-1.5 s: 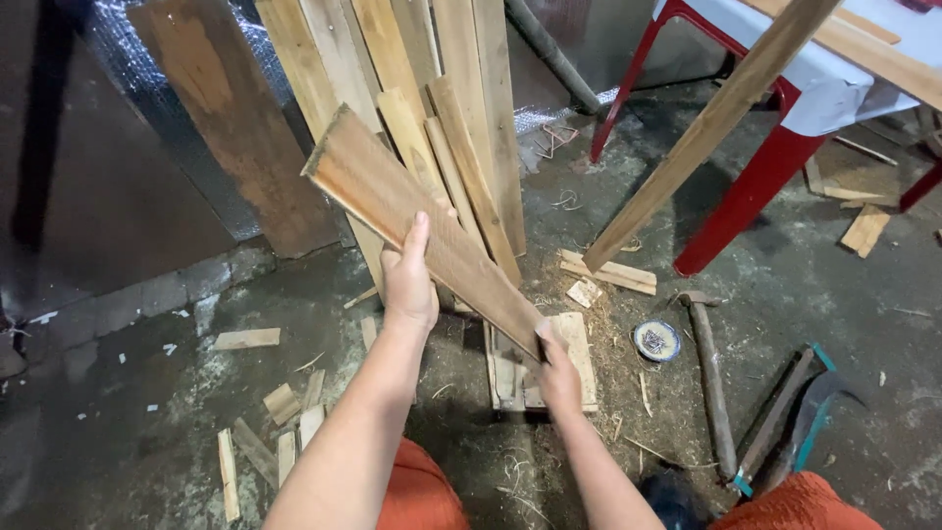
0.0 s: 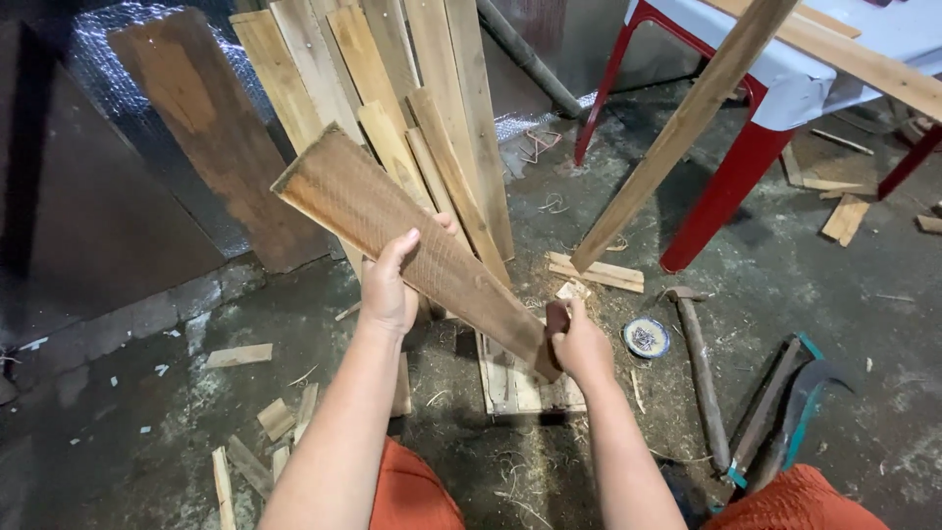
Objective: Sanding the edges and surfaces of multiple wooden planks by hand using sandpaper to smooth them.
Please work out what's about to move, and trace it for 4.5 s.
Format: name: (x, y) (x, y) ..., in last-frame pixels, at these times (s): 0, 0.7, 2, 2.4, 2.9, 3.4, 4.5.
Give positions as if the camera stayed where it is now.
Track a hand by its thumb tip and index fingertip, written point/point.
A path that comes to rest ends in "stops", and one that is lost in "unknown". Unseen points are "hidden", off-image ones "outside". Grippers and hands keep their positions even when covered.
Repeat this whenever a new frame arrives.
brown wooden plank: (418, 250) (422, 241) (427, 241) (429, 240) (424, 237) (427, 240) (451, 252)
dark red sandpaper piece: (556, 321) (537, 339) (546, 345) (546, 347) (550, 348) (540, 344) (576, 360)
left hand: (415, 232)/(414, 207) (453, 249)/(463, 218) (455, 253)/(474, 220) (455, 252)/(471, 220) (450, 244)/(467, 213) (458, 251)/(472, 217) (480, 259)/(490, 223)
right hand: (559, 334)/(559, 306) (531, 310)/(530, 304) (542, 310)/(542, 311) (546, 312)/(548, 315) (555, 320)/(559, 317) (540, 310)/(540, 308) (583, 343)/(591, 352)

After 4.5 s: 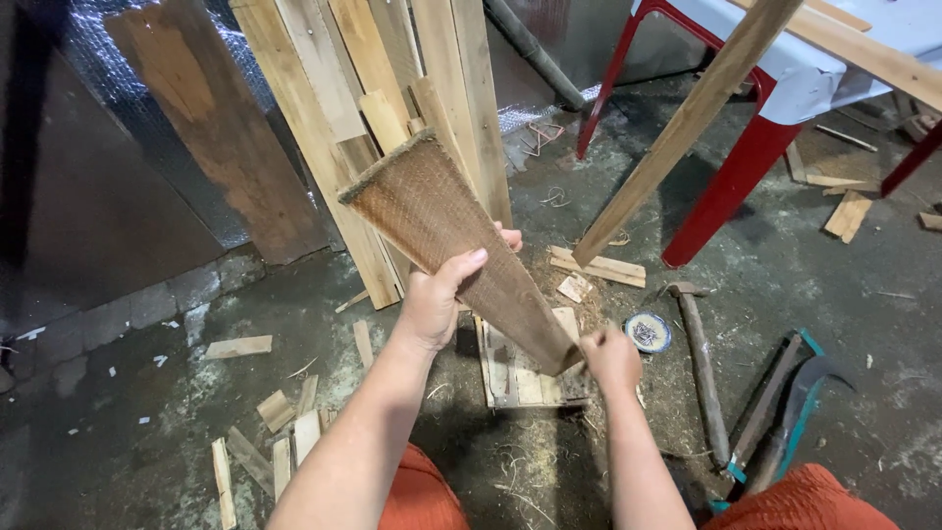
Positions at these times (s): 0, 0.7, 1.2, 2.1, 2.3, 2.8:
brown wooden plank: (456, 247) (442, 238) (441, 233) (447, 232) (439, 237) (430, 233)
dark red sandpaper piece: (577, 358) (549, 344) (550, 341) (559, 349) (583, 358) (551, 381)
left hand: (486, 254)/(495, 218) (476, 254)/(488, 219) (475, 257)/(485, 219) (478, 239)/(482, 209) (449, 228)/(445, 201) (462, 250)/(467, 220)
right hand: (585, 341)/(592, 349) (550, 309)/(549, 307) (566, 309)/(568, 312) (573, 312)/(574, 316) (596, 347)/(596, 345) (558, 399)/(556, 391)

